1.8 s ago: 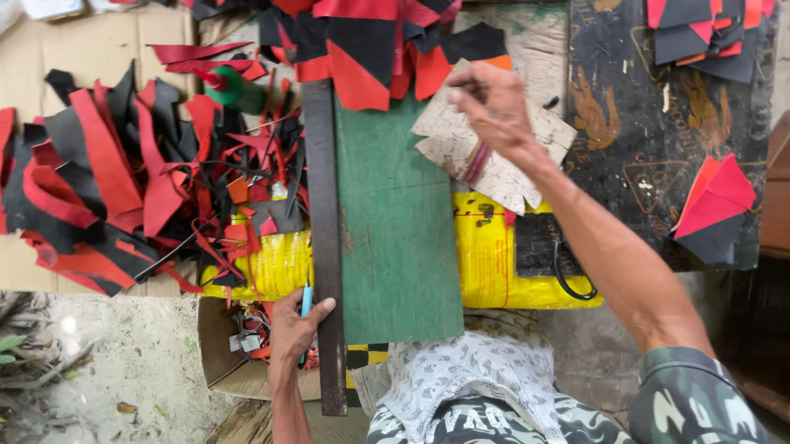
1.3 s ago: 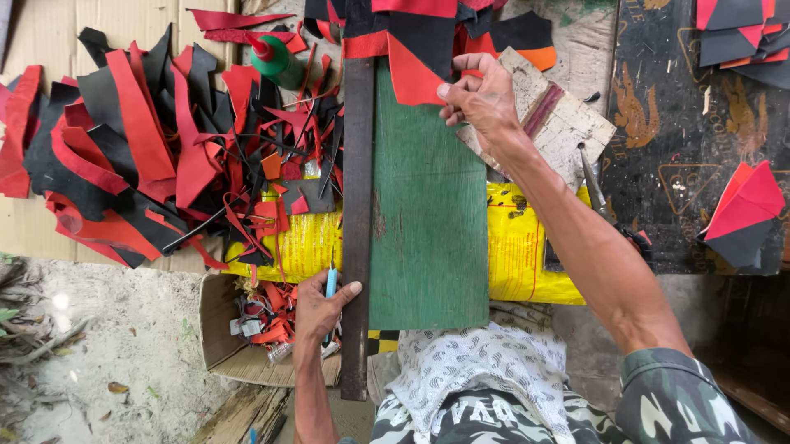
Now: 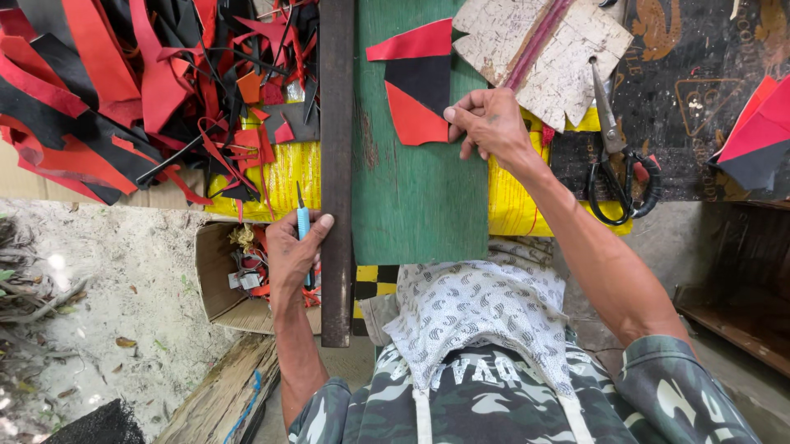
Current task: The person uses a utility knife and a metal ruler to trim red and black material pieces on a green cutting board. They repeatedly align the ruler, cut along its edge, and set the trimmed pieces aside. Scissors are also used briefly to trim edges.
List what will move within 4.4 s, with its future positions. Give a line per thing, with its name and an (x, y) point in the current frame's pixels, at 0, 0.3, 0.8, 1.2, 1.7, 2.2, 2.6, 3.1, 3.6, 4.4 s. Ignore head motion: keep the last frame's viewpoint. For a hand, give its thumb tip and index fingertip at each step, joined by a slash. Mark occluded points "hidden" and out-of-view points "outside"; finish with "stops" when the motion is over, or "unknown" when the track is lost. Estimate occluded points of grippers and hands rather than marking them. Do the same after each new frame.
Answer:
light blue utility knife: (304, 224) (310, 223) (308, 223) (309, 219) (310, 218) (310, 218) (309, 219) (306, 218) (305, 215) (316, 209)
orange-red and black material piece: (417, 83) (469, 52) (499, 13) (499, 11) (498, 10) (495, 13) (491, 17) (488, 19) (482, 12) outside
right hand: (449, 111)/(454, 122) (489, 96)/(489, 102) (499, 59)/(502, 71) (498, 54)/(499, 69) (496, 54)/(496, 69) (492, 58)/(496, 72) (490, 61)/(493, 73) (509, 47)/(510, 54) (465, 59)/outside outside

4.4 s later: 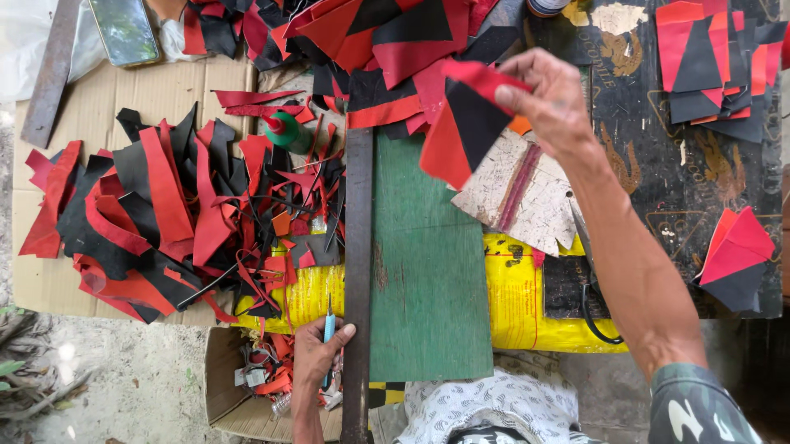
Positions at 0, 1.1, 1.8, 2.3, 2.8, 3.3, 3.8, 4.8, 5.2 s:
light blue utility knife: (330, 328) (327, 330) (328, 330) (328, 329) (327, 331) (320, 336) (315, 338) stops
orange-red and black material piece: (469, 121) (400, 119) stops
crimson and black material piece: hidden (463, 84) (440, 97) (439, 94) (440, 108) (496, 194) (523, 191) (510, 204) (507, 202)
left hand: (351, 328)/(345, 331) (349, 330)/(345, 331) (349, 330)/(345, 331) (349, 330)/(345, 331) (348, 330)/(344, 331) (342, 336)/(337, 334) (336, 337)/(331, 337) stops
right hand: (498, 93)/(502, 71) (479, 44)/(480, 22) (478, 59)/(466, 37) (480, 50)/(464, 29) (461, 69)/(464, 57) (520, 158)/(524, 123) (552, 190)/(563, 165) (496, 236)/(512, 197) (488, 233)/(508, 182)

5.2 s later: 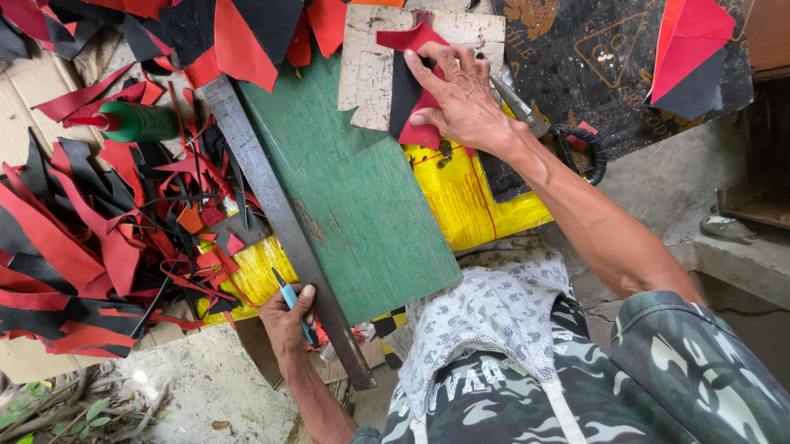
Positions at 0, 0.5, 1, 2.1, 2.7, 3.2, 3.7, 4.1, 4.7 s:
long dark metal ruler: (289, 234) (289, 234) (289, 234) (289, 234) (289, 234) (278, 279) (291, 271) (307, 249) (325, 234)
light blue utility knife: (289, 296) (290, 296) (292, 296) (294, 296) (295, 297) (256, 337) (277, 333) (303, 316) (336, 319)
crimson and black material piece: (416, 81) (415, 85) (421, 86) (423, 86) (424, 87) (363, 137) (317, 175) stops
left hand: (309, 288)/(306, 290) (310, 287)/(306, 289) (311, 286)/(308, 288) (313, 286)/(312, 287) (314, 286)/(313, 287) (278, 323)/(284, 318) (295, 320)/(297, 307) (315, 302)/(319, 296) (345, 302)/(355, 310)
right hand: (412, 126)/(407, 57) (414, 131)/(403, 34) (471, 84)/(467, 76) (438, 129)/(453, 105) (436, 144)/(455, 100) (409, 166)/(403, 130) (351, 203)/(348, 171) (346, 207)/(341, 176) (344, 213)/(340, 173)

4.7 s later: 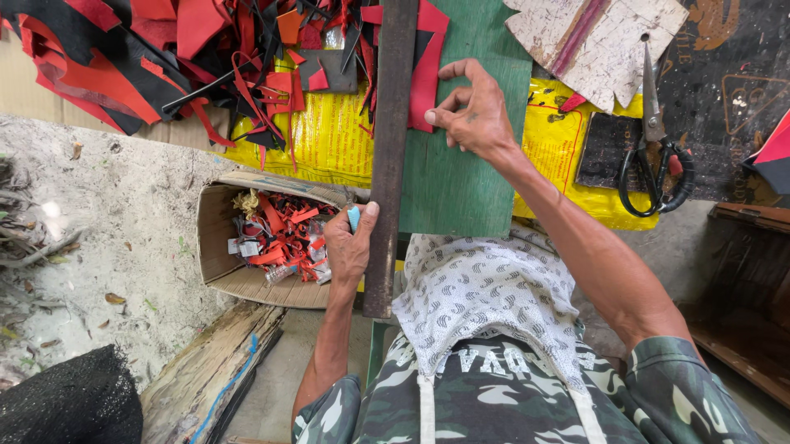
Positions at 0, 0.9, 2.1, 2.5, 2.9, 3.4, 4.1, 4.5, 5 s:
light blue utility knife: (354, 218) (371, 246) stops
left hand: (373, 205)/(375, 220) (390, 231)/(390, 248) (392, 232)/(393, 247) stops
right hand: (429, 114)/(445, 74) (434, 114)/(445, 67) (438, 119)/(448, 73) (438, 120)/(449, 73) (440, 119)/(451, 74) (405, 122)/(402, 31) (446, 25)/(458, 20) (443, 9)/(473, 30) (441, 14)/(462, 38)

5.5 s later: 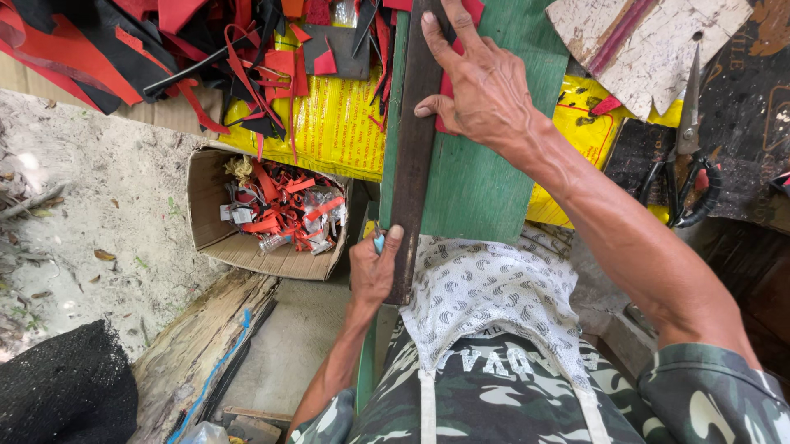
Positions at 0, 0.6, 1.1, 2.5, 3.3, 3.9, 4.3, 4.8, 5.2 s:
light blue utility knife: (379, 243) (339, 138) (319, 118) (407, 7) (407, 29) (399, 101) (396, 155) (404, 33) (406, 13)
left hand: (392, 228)/(391, 249) (327, 96)/(342, 97) (322, 91)/(339, 98) (406, 12)/(411, 7) (407, 32)/(408, 55) (400, 106)/(399, 107) (395, 160)/(396, 153) (403, 44)/(406, 29) (406, 16)/(413, 15)
right hand: (420, 115)/(428, 16) (426, 123)/(431, 15) (425, 125)/(430, 13) (430, 120)/outside (430, 122)/outside (428, 120)/outside (427, 121)/(427, 2) (431, 120)/outside (429, 120)/outside

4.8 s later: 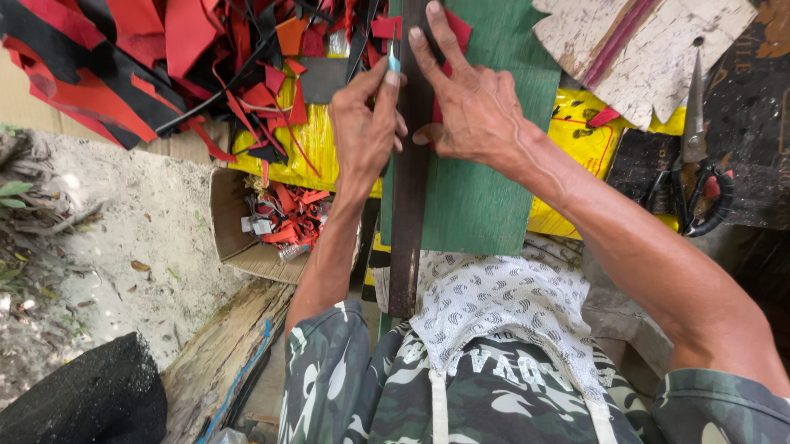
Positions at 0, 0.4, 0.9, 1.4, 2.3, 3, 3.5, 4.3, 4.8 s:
light blue utility knife: (394, 64) (396, 44) (397, 47) (398, 97) (382, 138) (397, 45) (399, 45) (397, 121) (397, 172)
left hand: (392, 75)/(396, 59) (395, 48)/(403, 44) (397, 49)/(407, 56) (395, 102)/(395, 105) (383, 149)/(386, 128) (396, 46)/(405, 43) (398, 50)/(406, 72) (395, 131)/(395, 132) (395, 180)/(396, 165)

